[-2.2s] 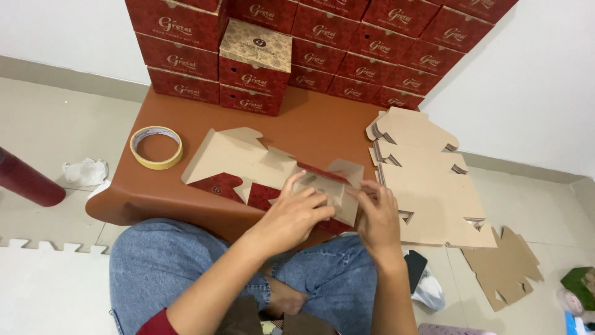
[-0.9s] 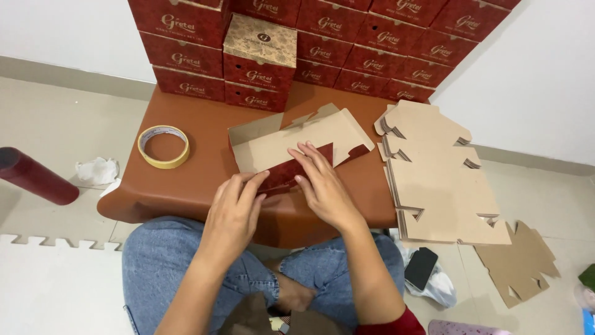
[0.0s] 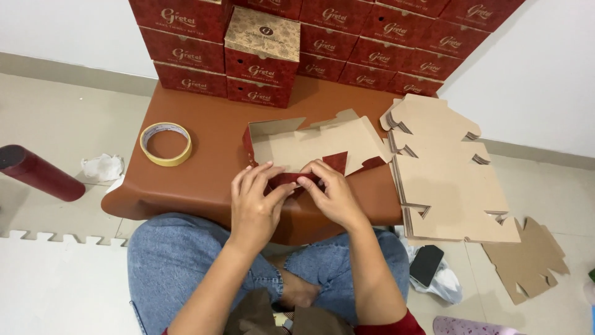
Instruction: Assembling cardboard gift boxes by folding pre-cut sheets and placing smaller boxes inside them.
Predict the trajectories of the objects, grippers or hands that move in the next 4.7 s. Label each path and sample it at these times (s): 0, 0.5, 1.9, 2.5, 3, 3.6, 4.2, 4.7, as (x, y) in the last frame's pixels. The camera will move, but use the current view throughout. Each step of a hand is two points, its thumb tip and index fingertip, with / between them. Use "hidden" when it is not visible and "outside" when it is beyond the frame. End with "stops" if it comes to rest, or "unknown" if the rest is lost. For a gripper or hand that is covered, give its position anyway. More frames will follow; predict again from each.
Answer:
red cardboard gift box with floral tan lid: (307, 154) (307, 153) (304, 151) (340, 165) (332, 164) (319, 170) (329, 167) (328, 173)
left hand: (292, 188)/(292, 186) (289, 179)/(283, 183) (303, 193)/(296, 190) (310, 183)/(327, 169) (309, 179)/(311, 172) (290, 192)/(291, 190) (291, 182)/(297, 175) (297, 203)/(296, 201)
right hand: (300, 182)/(300, 181) (318, 179)/(312, 173) (338, 178)/(322, 177) (335, 206)/(333, 204) (334, 206)/(329, 201) (341, 209)/(329, 203) (307, 219)/(309, 203) (358, 214)/(354, 207)

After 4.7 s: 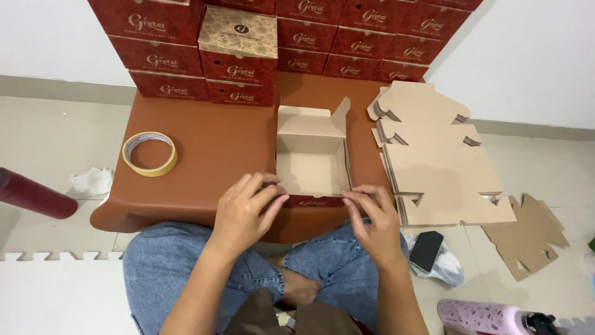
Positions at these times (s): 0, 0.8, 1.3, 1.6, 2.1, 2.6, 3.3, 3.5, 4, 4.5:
red cardboard gift box with floral tan lid: (312, 163) (319, 153) (321, 177) (324, 170) (323, 174) (322, 168) (314, 168) stops
left hand: (283, 197)/(282, 195) (268, 135)/(266, 108) (275, 172)/(276, 149) (281, 183)/(275, 150) (271, 170)/(268, 139) (283, 182)/(279, 147) (276, 182)/(286, 147) (273, 175)/(278, 136) (277, 179)/(292, 155) (286, 190)/(289, 183)
right hand: (346, 201)/(342, 195) (369, 138)/(378, 132) (364, 168)/(373, 153) (362, 175)/(365, 153) (365, 169)/(370, 140) (357, 183)/(357, 150) (356, 191)/(345, 160) (362, 184)/(353, 158) (347, 191)/(343, 179) (351, 188)/(347, 185)

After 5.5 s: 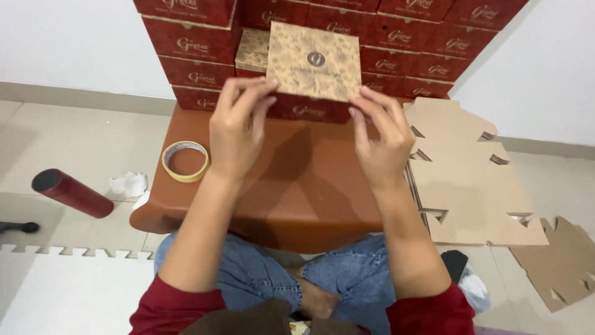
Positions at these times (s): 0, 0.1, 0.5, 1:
red cardboard gift box with floral tan lid: (312, 72) (298, 44) (276, 30) (280, 30)
left hand: (272, 95)/(278, 86) (255, 65)/(260, 51) (238, 39)/(243, 32) (246, 56)/(246, 18)
right hand: (355, 104)/(351, 99) (340, 78)/(337, 64) (314, 51)/(309, 42) (313, 77)/(317, 36)

